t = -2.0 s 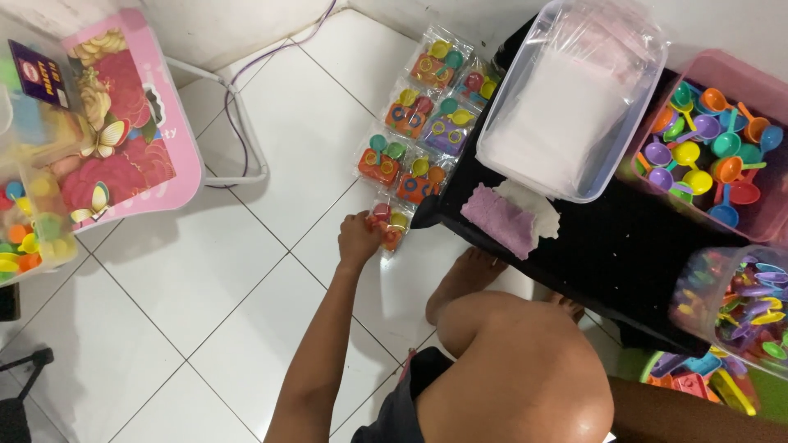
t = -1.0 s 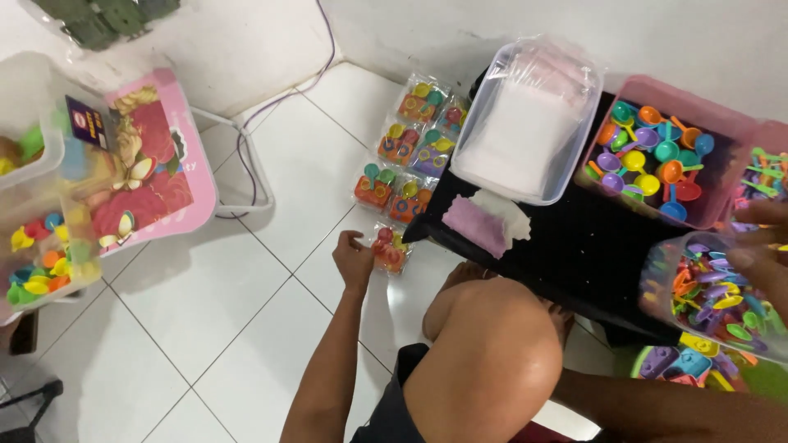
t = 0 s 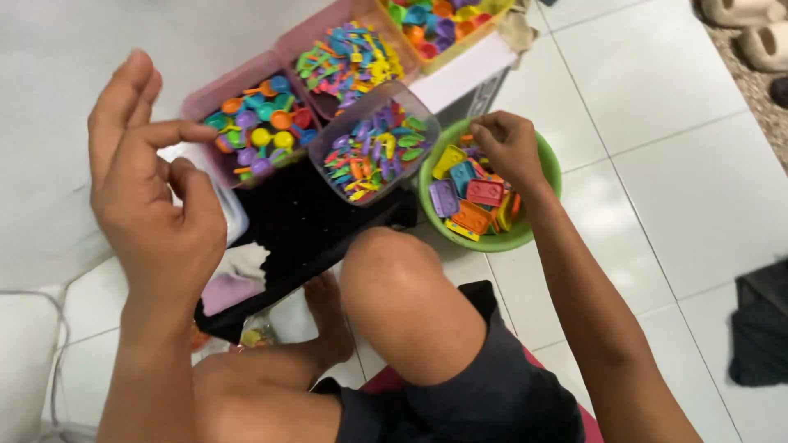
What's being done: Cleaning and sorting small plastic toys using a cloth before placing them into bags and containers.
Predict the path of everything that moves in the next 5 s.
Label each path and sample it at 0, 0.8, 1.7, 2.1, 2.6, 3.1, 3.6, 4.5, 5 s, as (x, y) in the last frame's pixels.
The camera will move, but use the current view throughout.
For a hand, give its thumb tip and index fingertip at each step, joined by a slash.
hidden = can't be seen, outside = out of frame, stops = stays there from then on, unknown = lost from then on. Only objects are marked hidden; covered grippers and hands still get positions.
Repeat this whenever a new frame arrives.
blue toy stove with orange burners: hidden hidden (497, 198) (521, 168) (496, 51) (19, 51) (84, 72) (95, 71) (134, 75)
purple and white cloth: (234, 279) (234, 279) (234, 279) (234, 279) (234, 279) (234, 279) (230, 233) (128, 16) (92, 33)
left hand: (180, 180)/(206, 134) (365, 185)/(369, 129) (370, 155)/(377, 98) (371, 160)/(375, 98) (363, 75)/(380, 62) outside (9, 69)/outside (13, 50)/outside (69, 44)/(103, 6)
right hand: (477, 131)/(473, 127) (510, 205)/(513, 201) (513, 197)/(516, 191) (540, 179)/(542, 176) (492, 105)/(524, 89) (205, 115)/(187, 99) (227, 228)/(243, 213) outside (165, 110)/(160, 89)

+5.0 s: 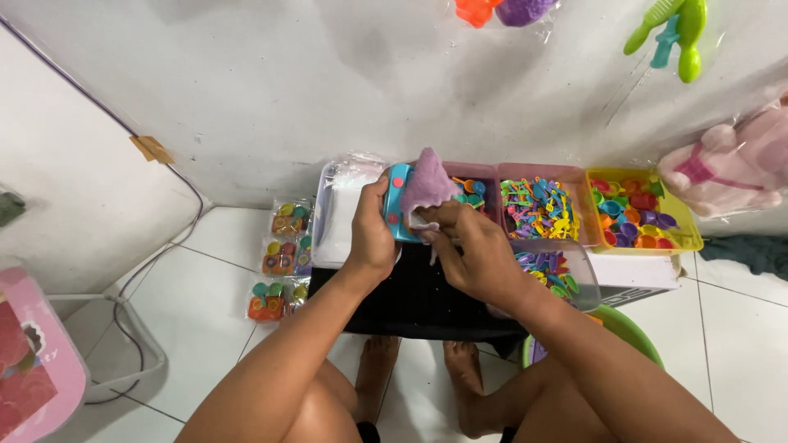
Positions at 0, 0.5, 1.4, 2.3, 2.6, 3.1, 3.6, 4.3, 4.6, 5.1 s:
blue toy stove with orange burners: (400, 202) (417, 208) (433, 207) (445, 219) (428, 186) (396, 164) (430, 209) (422, 171) (441, 172) (415, 177)
purple and white cloth: (427, 187) (473, 205) (454, 169) (457, 177) (459, 181) (436, 190) (456, 198) (467, 187) (470, 198) (447, 220)
left hand: (380, 177)/(406, 164) (389, 180)/(434, 161) (422, 180)/(445, 168) (442, 178)/(447, 153) (414, 162)/(427, 141) (380, 160)/(410, 174) (423, 166)/(429, 163) (416, 162)/(406, 131) (456, 193)/(440, 149) (390, 160)/(395, 157)
right hand: (422, 231)/(432, 221) (522, 169)/(525, 166) (459, 208)/(460, 200) (462, 216)/(465, 207) (458, 233)/(457, 221) (441, 237)/(436, 234) (489, 181)/(494, 180) (504, 172)/(511, 176) (504, 171)/(510, 184) (431, 224)/(432, 212)

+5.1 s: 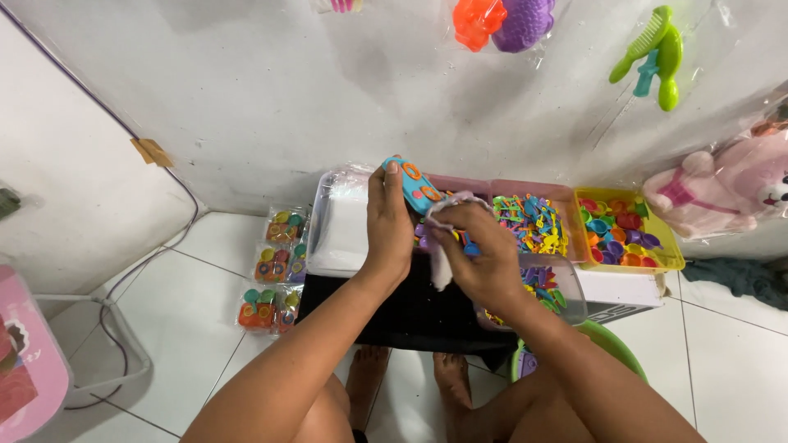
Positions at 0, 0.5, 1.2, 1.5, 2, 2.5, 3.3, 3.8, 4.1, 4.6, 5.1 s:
blue toy stove with orange burners: (414, 185) (415, 189) (409, 192) (404, 194) (431, 208) (424, 204) (444, 210) (445, 227) (446, 237) (448, 252) (429, 229)
purple and white cloth: (445, 226) (438, 231) (435, 223) (432, 216) (446, 228) (429, 244) (448, 178) (465, 190) (465, 188) (439, 213) (400, 237)
left hand: (391, 167)/(395, 165) (387, 169)/(396, 165) (380, 177)/(391, 162) (369, 174)/(391, 163) (410, 172)/(432, 168) (409, 168)/(426, 170) (425, 176)/(455, 185) (427, 171)/(438, 172) (448, 182)/(455, 177) (443, 227)/(444, 218) (386, 214)/(372, 208)
right hand: (429, 229)/(431, 217) (439, 226)/(435, 218) (438, 220)/(431, 223) (434, 214)/(441, 204) (446, 196)/(448, 198) (448, 208)/(433, 195) (461, 204)/(441, 179) (461, 222)/(441, 198) (471, 226)/(457, 196) (462, 240)/(446, 215) (409, 257)/(402, 233)

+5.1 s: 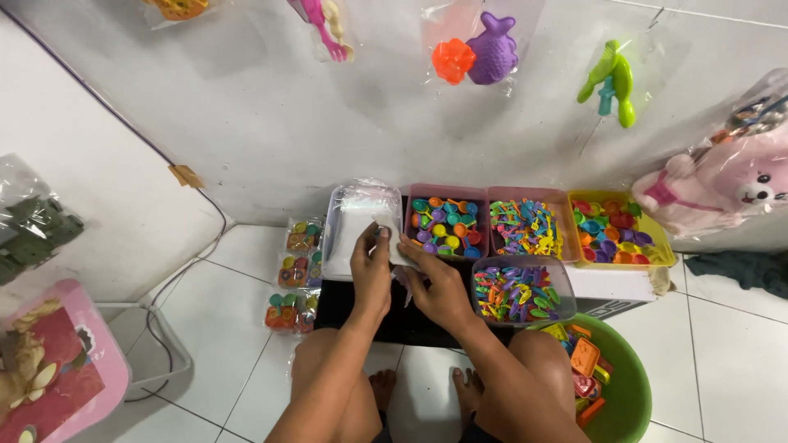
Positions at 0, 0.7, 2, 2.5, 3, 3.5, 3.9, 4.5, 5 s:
blue toy stove with orange burners: (421, 242) (400, 217) (409, 227) (389, 225) (371, 222) (374, 224) (406, 249) (411, 232) (399, 224)
purple and white cloth: (396, 250) (412, 224) (420, 208) (397, 216) (386, 228) (389, 227) (414, 220) (420, 213) (416, 230)
left hand: (385, 229)/(374, 223) (390, 211)/(402, 190) (400, 209)/(417, 209) (376, 217)/(394, 214) (355, 216)/(383, 212) (357, 216)/(372, 206) (379, 201)/(387, 202) (399, 214)/(426, 219) (379, 210)/(388, 191)
right hand: (405, 267)/(397, 246) (422, 249)/(405, 238) (427, 233)/(415, 220) (401, 242)/(386, 232) (387, 255)/(371, 248) (396, 249)/(382, 237) (406, 239)/(394, 222) (421, 236)/(412, 220) (427, 243)/(417, 227)

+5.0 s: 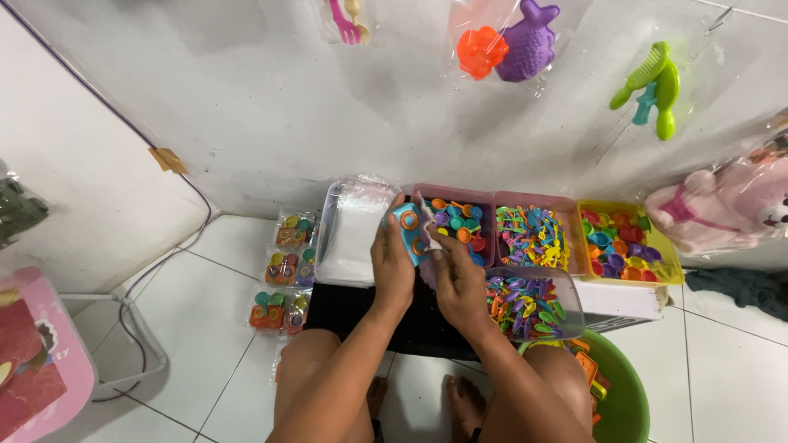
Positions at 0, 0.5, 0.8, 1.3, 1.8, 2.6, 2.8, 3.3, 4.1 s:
blue toy stove with orange burners: (411, 233) (431, 235) (437, 237) (421, 240) (391, 225) (398, 214) (389, 210) (444, 301) (447, 315)
purple and white cloth: (428, 240) (448, 229) (447, 227) (442, 236) (412, 271) (418, 232) (424, 284) (485, 250) (432, 251)
left hand: (391, 217)/(401, 195) (441, 232)/(450, 257) (442, 243)/(453, 231) (441, 231)/(445, 244) (362, 216)/(363, 185) (390, 221)/(386, 198) (357, 199)/(366, 182) (431, 280)/(439, 278) (449, 294)/(452, 279)
right hand: (439, 255)/(430, 236) (464, 241)/(452, 223) (466, 244)/(453, 231) (458, 247)/(447, 232) (421, 269)/(413, 253) (424, 267)/(407, 249) (446, 270)/(431, 254) (521, 233)/(511, 228) (542, 211)/(545, 196)

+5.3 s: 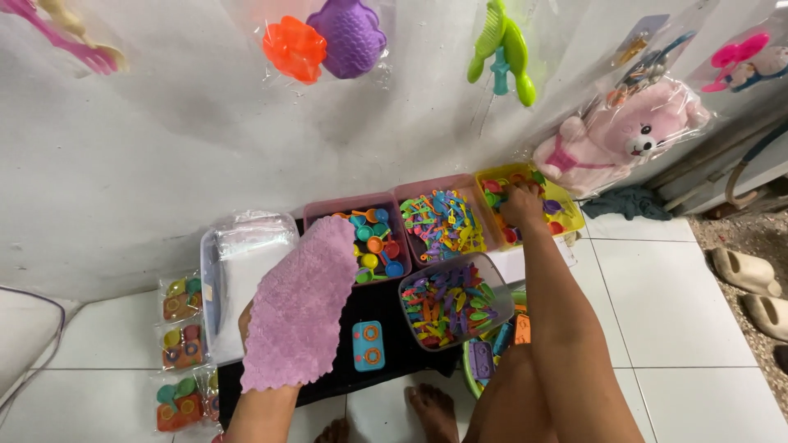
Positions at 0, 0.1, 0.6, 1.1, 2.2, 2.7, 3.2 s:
purple and white cloth: (299, 308) (305, 307) (303, 294) (301, 291) (297, 278) (301, 310) (302, 321)
small orange toy cup: hidden hidden hidden (491, 196) (302, 267) (303, 284) (305, 285)
left hand: (238, 337)/(239, 326) (233, 338)/(234, 327) (225, 335)/(226, 326) (227, 333)/(230, 326) (285, 269)/(291, 267) (285, 272)/(296, 267) (292, 282)/(311, 273)
right hand: (505, 200)/(505, 189) (512, 199)/(510, 190) (498, 208)/(511, 197) (489, 201)/(495, 187) (318, 282)/(307, 281) (306, 299)/(308, 300) (310, 298)/(311, 299)

